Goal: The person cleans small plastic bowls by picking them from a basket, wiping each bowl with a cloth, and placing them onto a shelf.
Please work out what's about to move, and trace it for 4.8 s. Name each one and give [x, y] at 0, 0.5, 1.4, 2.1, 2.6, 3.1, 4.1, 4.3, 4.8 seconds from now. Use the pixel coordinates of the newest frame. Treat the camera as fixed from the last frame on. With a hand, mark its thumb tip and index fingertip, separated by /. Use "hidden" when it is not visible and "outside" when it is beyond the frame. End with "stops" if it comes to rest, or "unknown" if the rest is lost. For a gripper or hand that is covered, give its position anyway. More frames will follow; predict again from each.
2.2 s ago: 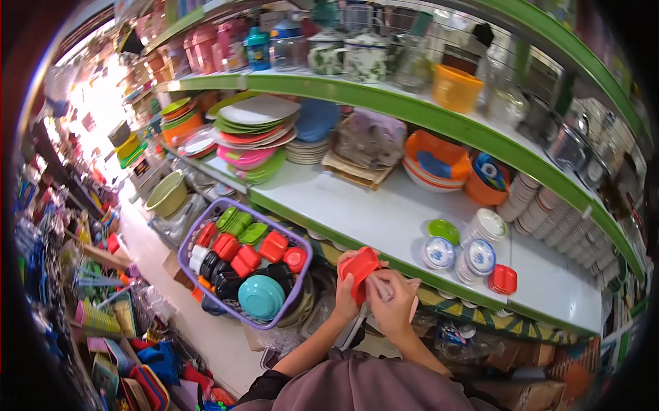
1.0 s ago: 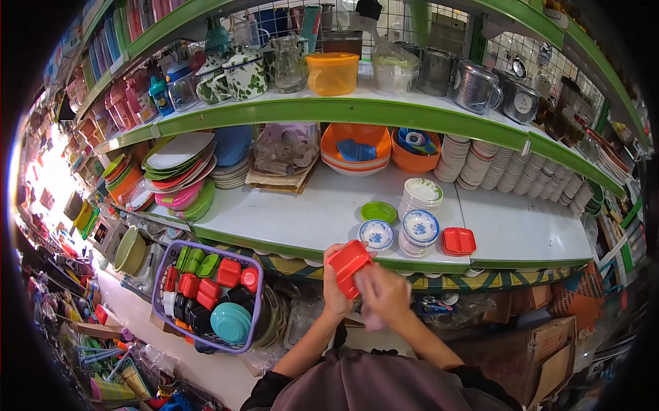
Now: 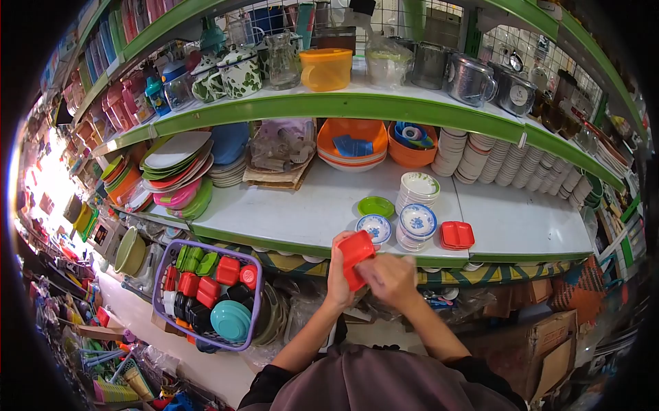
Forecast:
red two-compartment plastic dish: [356, 257] [353, 252] [387, 252] [400, 255] [390, 263] [378, 261] [388, 263] [386, 265] [379, 261]
pink cloth: [404, 269] [369, 305] [427, 284] [428, 292] [443, 279] [436, 287] [408, 303] [404, 309] [453, 280]
left hand: [335, 248]/[350, 234] [338, 261]/[347, 238] [364, 254]/[389, 239] [384, 250]/[407, 241] [375, 247]/[396, 239] [352, 248]/[376, 232] [389, 257]/[378, 234] [371, 250]/[375, 236] [362, 244]/[379, 229]
right hand: [364, 270]/[367, 268] [361, 268]/[365, 268] [378, 272]/[380, 267] [402, 260]/[407, 258] [408, 250]/[412, 251] [395, 266]/[399, 258] [399, 279]/[409, 266] [405, 269]/[410, 261] [410, 275]/[402, 262]

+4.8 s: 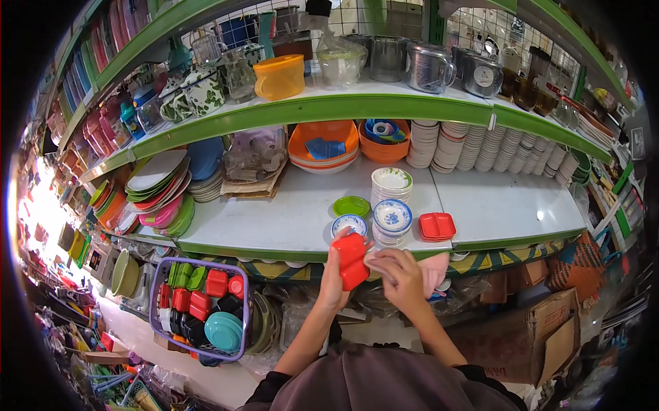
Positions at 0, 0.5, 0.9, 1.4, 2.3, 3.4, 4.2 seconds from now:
red two-compartment plastic dish: [351, 261] [347, 262] [336, 262] [330, 260] [332, 264] [338, 258] [452, 219]
pink cloth: [428, 273] [409, 280] [402, 280] [401, 292] [399, 286] [397, 286] [456, 295]
left hand: [330, 245]/[349, 229] [317, 250]/[347, 234] [304, 250]/[328, 232] [296, 248]/[318, 229] [298, 255]/[326, 233] [307, 249]/[341, 233] [456, 235]/[451, 205]
right hand: [384, 272]/[373, 260] [370, 277]/[358, 267] [361, 278]/[353, 264] [352, 289]/[345, 277] [358, 269]/[356, 257] [346, 278]/[341, 271] [479, 270]/[481, 268]

